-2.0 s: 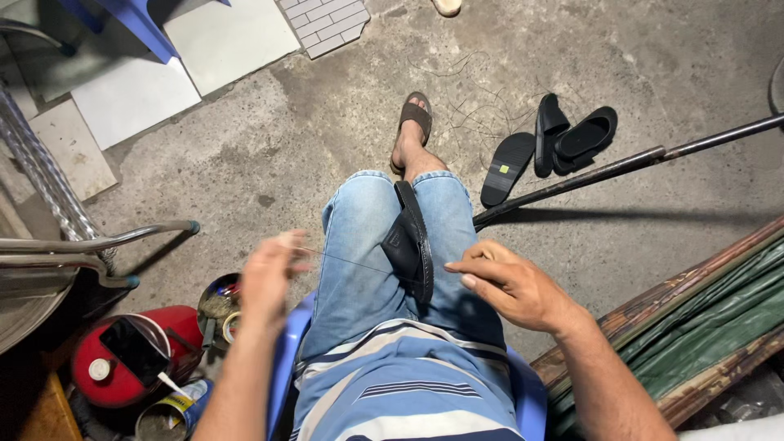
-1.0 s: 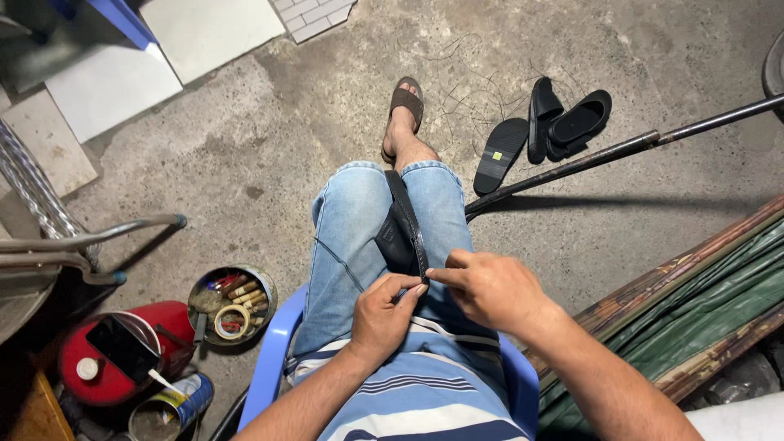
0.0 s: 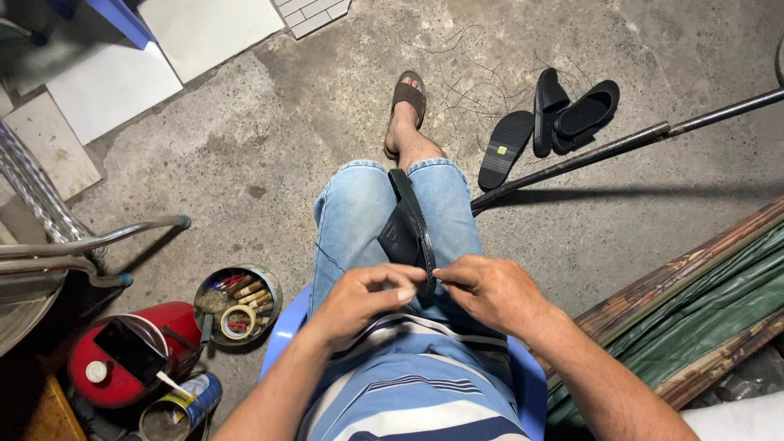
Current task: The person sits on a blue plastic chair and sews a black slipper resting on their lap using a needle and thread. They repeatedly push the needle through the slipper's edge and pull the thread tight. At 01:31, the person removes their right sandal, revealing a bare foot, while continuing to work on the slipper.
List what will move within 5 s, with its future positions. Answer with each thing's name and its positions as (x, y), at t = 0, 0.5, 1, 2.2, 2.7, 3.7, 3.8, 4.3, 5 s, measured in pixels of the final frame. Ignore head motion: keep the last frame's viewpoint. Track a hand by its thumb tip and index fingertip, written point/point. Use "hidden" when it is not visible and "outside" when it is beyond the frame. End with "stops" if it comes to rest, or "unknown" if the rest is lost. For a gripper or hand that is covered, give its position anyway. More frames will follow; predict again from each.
sewing awl needle: hidden hidden (469, 278) (451, 288) (542, 258) (465, 275) (468, 273) hidden hidden
black sewing thread: (338, 265) (336, 270) (338, 271) (340, 273) (457, 259) (448, 266) (459, 262) (322, 261) (341, 275)
left hand: (410, 297)/(412, 298) (415, 290)/(440, 264) (411, 288)/(422, 270) (412, 312)/(407, 277) (396, 286)/(405, 275) (413, 281)/(422, 267) (412, 281)/(419, 267) (265, 253)/(242, 245) (424, 287)/(424, 284)
right hand: (446, 284)/(437, 277) (451, 293)/(435, 279) (453, 280)/(450, 275) (439, 284)/(428, 283) (550, 201)/(562, 198) (445, 278)/(438, 277) (449, 281)/(442, 279) (463, 274)/(440, 262) (459, 293)/(436, 280)

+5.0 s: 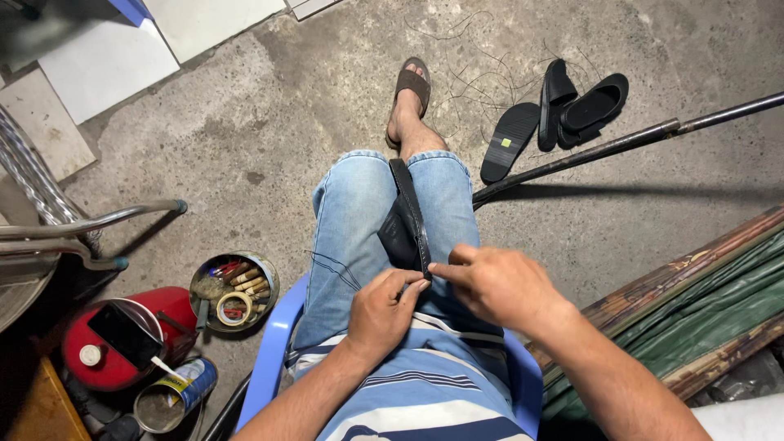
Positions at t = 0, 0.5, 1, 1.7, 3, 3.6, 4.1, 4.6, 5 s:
black slipper with stitched edge: (407, 223) (403, 221) (407, 225) (405, 230) (404, 236) (406, 237) (401, 242) (402, 232) (403, 227)
black sewing thread: (338, 267) (338, 268) (329, 285) (448, 290) (323, 293) (324, 291) (358, 278) (332, 265) (334, 274)
left hand: (423, 282)/(423, 279) (426, 279)/(427, 276) (421, 306)/(427, 302) (417, 293)/(439, 270) (385, 313)/(397, 307) (412, 293)/(419, 274) (337, 262)/(344, 264) (418, 300)/(414, 285) (423, 290)/(424, 288)
right hand: (459, 289)/(436, 275) (442, 279)/(437, 273) (440, 302)/(426, 291) (497, 310)/(472, 282) (460, 280)/(456, 245) (437, 285)/(431, 283) (458, 289)/(441, 276) (454, 294)/(432, 283) (447, 299)/(430, 286)

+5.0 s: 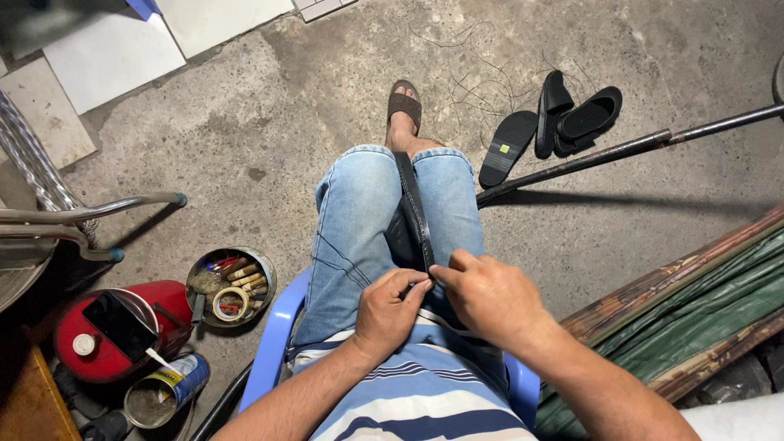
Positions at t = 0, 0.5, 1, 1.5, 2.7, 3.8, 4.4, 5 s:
black sewing thread: (342, 262) (335, 259) (332, 271) (454, 272) (333, 274) (435, 269) (439, 270) (341, 258)
left hand: (428, 280)/(428, 278) (424, 289)/(426, 286) (417, 273)/(420, 252) (421, 273)/(441, 254) (415, 289)/(416, 261) (410, 313)/(423, 321) (417, 273)/(426, 261) (248, 236)/(244, 227)
right hand: (451, 289)/(435, 277) (448, 284)/(436, 276) (451, 284)/(443, 271) (481, 289)/(469, 254) (448, 284)/(445, 289) (446, 266)/(441, 264) (446, 270)/(440, 268) (467, 280)/(452, 265)

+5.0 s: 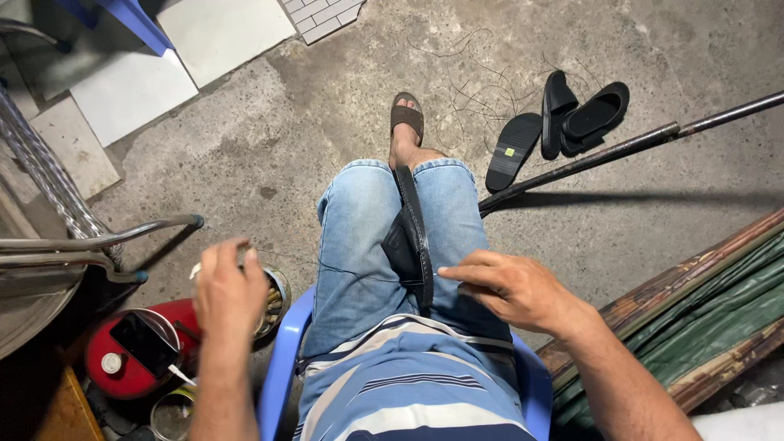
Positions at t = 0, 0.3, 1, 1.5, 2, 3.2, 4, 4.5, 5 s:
black sewing thread: (343, 271) (339, 271) (340, 274) (330, 274) (329, 287) (410, 293) (419, 295) (431, 286) (385, 287)
left hand: (252, 254)/(248, 245) (424, 295)/(421, 279) (433, 286)/(434, 285) (416, 308)/(416, 304) (410, 289)/(415, 270) (401, 311)/(407, 279) (402, 306)/(413, 300) (416, 292)/(419, 278) (347, 268)/(360, 280)
right hand: (461, 288)/(446, 273) (459, 287)/(437, 278) (457, 285)/(444, 279) (448, 305)/(432, 286) (445, 297)/(435, 289) (435, 289)/(426, 288) (444, 286)/(438, 275) (444, 288)/(434, 282) (453, 278)/(432, 268)

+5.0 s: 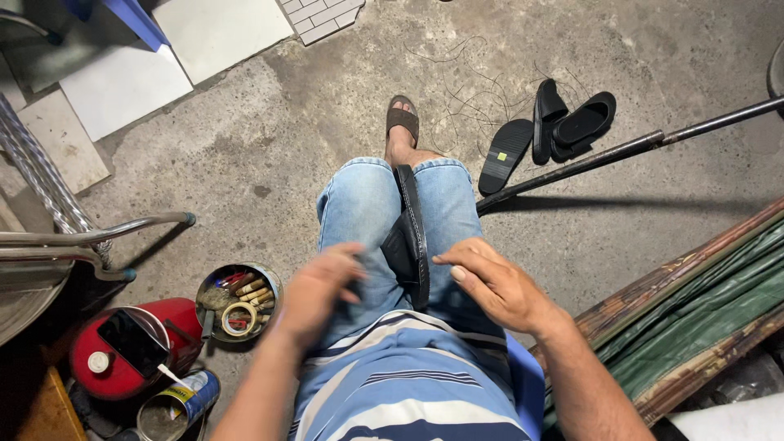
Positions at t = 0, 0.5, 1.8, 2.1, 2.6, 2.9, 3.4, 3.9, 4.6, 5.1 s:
sewing awl needle: hidden hidden hidden hidden hidden hidden (464, 292) (462, 276) (457, 289) (458, 289)
black sewing thread: (386, 282) (330, 271) (416, 305) (336, 282) (339, 281) (448, 294) (344, 283) (416, 291) (391, 328) (428, 289)
left hand: (349, 263)/(361, 275) (419, 302)/(417, 279) (395, 327)/(395, 322) (425, 303)/(430, 295) (418, 300)/(429, 281) (415, 294)/(431, 285) (407, 312)/(406, 288) (391, 294)/(401, 294) (375, 361)/(387, 376) (402, 297)/(415, 283)
right hand: (455, 271)/(435, 262) (454, 287)/(435, 279) (451, 311)/(434, 292) (445, 305)/(431, 296) (445, 311)/(430, 294) (495, 307)/(469, 281) (446, 300)/(447, 299) (438, 276)/(434, 271) (435, 291)/(434, 294) (434, 291)/(428, 288)

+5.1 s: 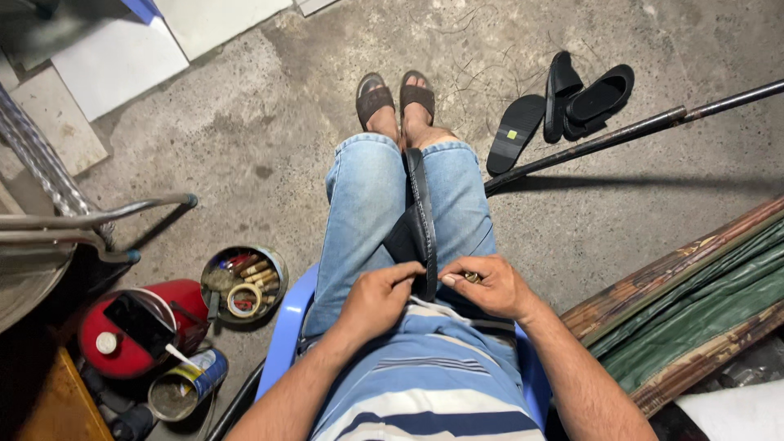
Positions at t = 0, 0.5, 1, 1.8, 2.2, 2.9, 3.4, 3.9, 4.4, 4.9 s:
sewing awl needle: (469, 277) hidden hidden hidden hidden hidden hidden (475, 275) (480, 271) (486, 266)
black sewing thread: (437, 277) (389, 276) (334, 275) (346, 278) (422, 277) (336, 293) (335, 289) (438, 279) (415, 287) (423, 272)
left hand: (410, 285)/(424, 270) (394, 280)/(406, 276) (427, 296)/(423, 277) (436, 281)/(437, 279) (411, 301)/(403, 301) (427, 279)/(440, 256) (424, 283)/(439, 267) (421, 284)/(420, 265) (418, 281)/(405, 262) (401, 294)/(412, 289)
right hand: (443, 279)/(437, 276) (450, 270)/(436, 266) (461, 289)/(443, 278) (453, 282)/(444, 274) (458, 282)/(449, 277) (463, 290)/(450, 281) (462, 292)/(443, 276) (451, 282)/(449, 273) (425, 288)/(415, 278) (470, 261)/(467, 230)

